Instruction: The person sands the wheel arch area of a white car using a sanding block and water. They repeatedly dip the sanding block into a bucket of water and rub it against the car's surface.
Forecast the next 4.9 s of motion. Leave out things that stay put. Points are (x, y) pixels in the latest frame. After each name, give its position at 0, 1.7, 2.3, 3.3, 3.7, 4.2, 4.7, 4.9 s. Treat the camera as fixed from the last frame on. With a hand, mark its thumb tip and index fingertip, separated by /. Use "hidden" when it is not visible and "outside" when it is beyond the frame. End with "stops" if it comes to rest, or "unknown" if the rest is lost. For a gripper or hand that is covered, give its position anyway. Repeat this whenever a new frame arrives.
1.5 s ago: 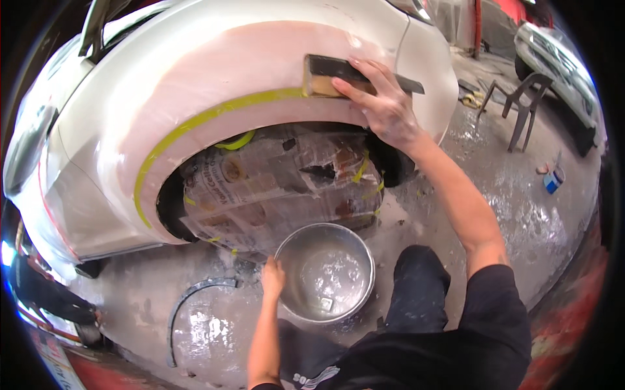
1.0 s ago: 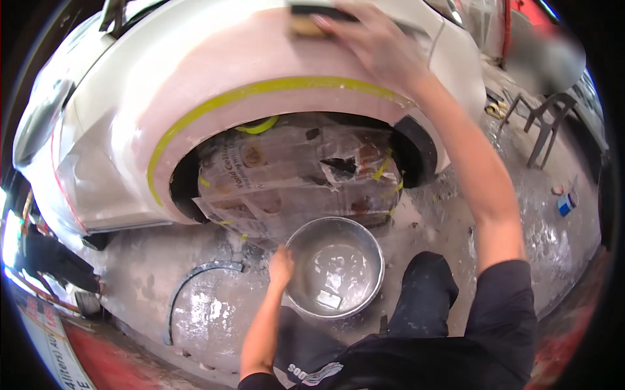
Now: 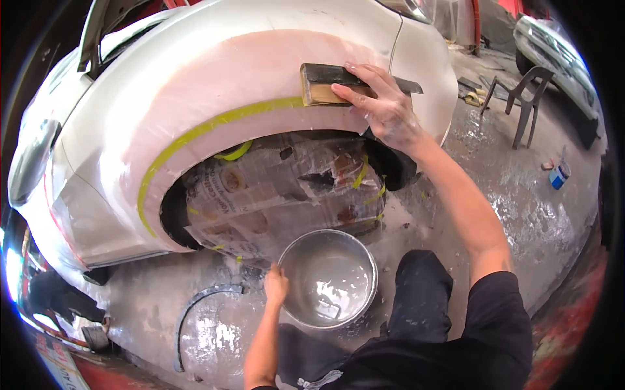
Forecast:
long wooden sanding block with black sandpaper: (357, 88) (302, 30) (237, 23) (199, 75) (170, 76) (162, 81) (202, 105) (179, 69)
left hand: (282, 269)/(278, 264) (285, 266)/(281, 263) (289, 265)/(286, 260) (292, 263)/(290, 259) stops
right hand: (348, 88)/(328, 75) (292, 46)/(264, 33) (234, 47)/(206, 41) (191, 85)/(168, 91) (166, 86)/(151, 94) (159, 100)/(146, 108) (193, 113)/(171, 121) (177, 78)/(156, 83)

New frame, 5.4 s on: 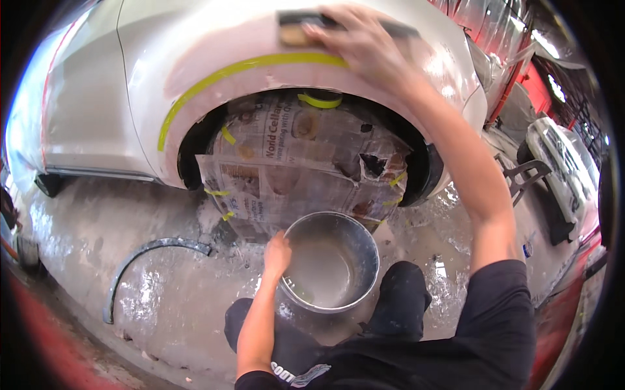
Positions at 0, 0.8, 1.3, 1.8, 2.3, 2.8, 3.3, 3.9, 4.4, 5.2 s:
long wooden sanding block with black sandpaper: (347, 32) (328, 50) (330, 25) (342, 2) (378, 45) (389, 13) (413, 34) (438, 53) (443, 61) (454, 110)
left hand: (287, 241)/(286, 234) (286, 240)/(285, 233) (289, 239)/(288, 230) (291, 239)/(290, 230) (284, 240)/(284, 232) (288, 240)/(288, 232) (284, 242)/(283, 231) (280, 239)/(279, 231) (277, 242)/(275, 233) (273, 241)/(271, 236)
right hand: (334, 40)/(310, 28) (302, 50)/(276, 41) (315, 34)/(289, 24) (329, 15)/(313, 4) (361, 44)/(342, 29) (368, 19)/(354, 5) (399, 49)/(390, 24) (424, 52)/(419, 31) (431, 67)/(429, 47) (442, 114)/(446, 95)

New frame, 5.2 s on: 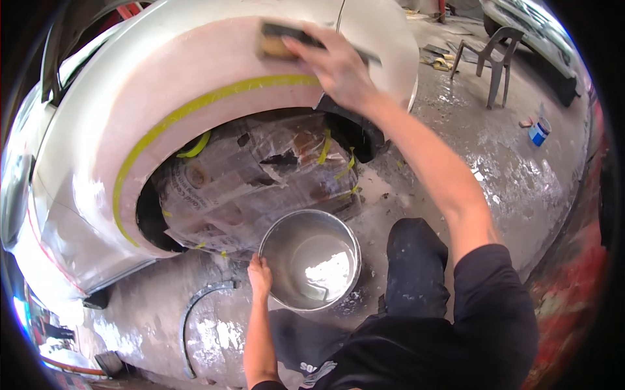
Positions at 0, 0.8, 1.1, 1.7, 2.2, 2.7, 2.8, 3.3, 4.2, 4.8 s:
long wooden sanding block with black sandpaper: (315, 49) (331, 68) (315, 56) (271, 6) (311, 54) (320, 48) (312, 17) (330, 61) (297, 43) (299, 47)
right hand: (308, 63)/(287, 44) (319, 73)/(301, 56) (307, 59)/(286, 45) (259, 31)/(234, 19) (303, 63)/(279, 49) (305, 49)/(288, 32) (297, 31)/(280, 13) (315, 67)/(299, 46) (280, 46)/(255, 35) (286, 61)/(263, 46)

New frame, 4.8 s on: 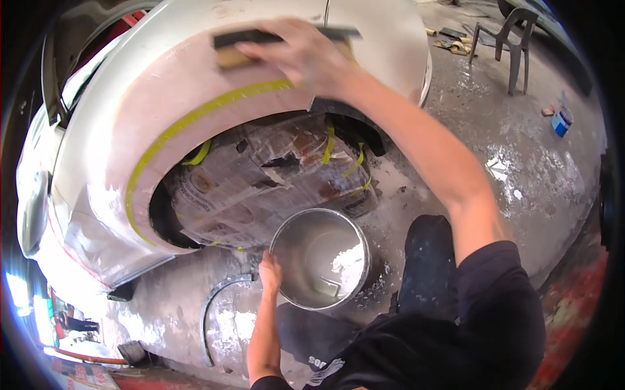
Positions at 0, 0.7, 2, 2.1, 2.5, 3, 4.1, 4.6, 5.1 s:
long wooden sanding block with black sandpaper: (284, 49) (295, 20) (320, 256) (326, 252) (322, 254) (321, 256) (321, 257) (327, 246) (341, 237)
left hand: (274, 258)/(272, 255) (274, 256)/(270, 252) (226, 47)/(193, 27) (271, 32)/(237, 4) (292, 63)/(255, 27) (274, 33)/(235, 4) (344, 64)/(322, 29) (315, 262)/(314, 262) (342, 245)/(342, 236)
right hand: (274, 65)/(246, 54) (284, 42)/(259, 27) (313, 241)/(306, 229) (316, 240)/(310, 230) (313, 242)/(307, 236) (312, 245)/(306, 241) (311, 245)/(308, 241) (323, 229)/(322, 221) (331, 226)/(335, 217)

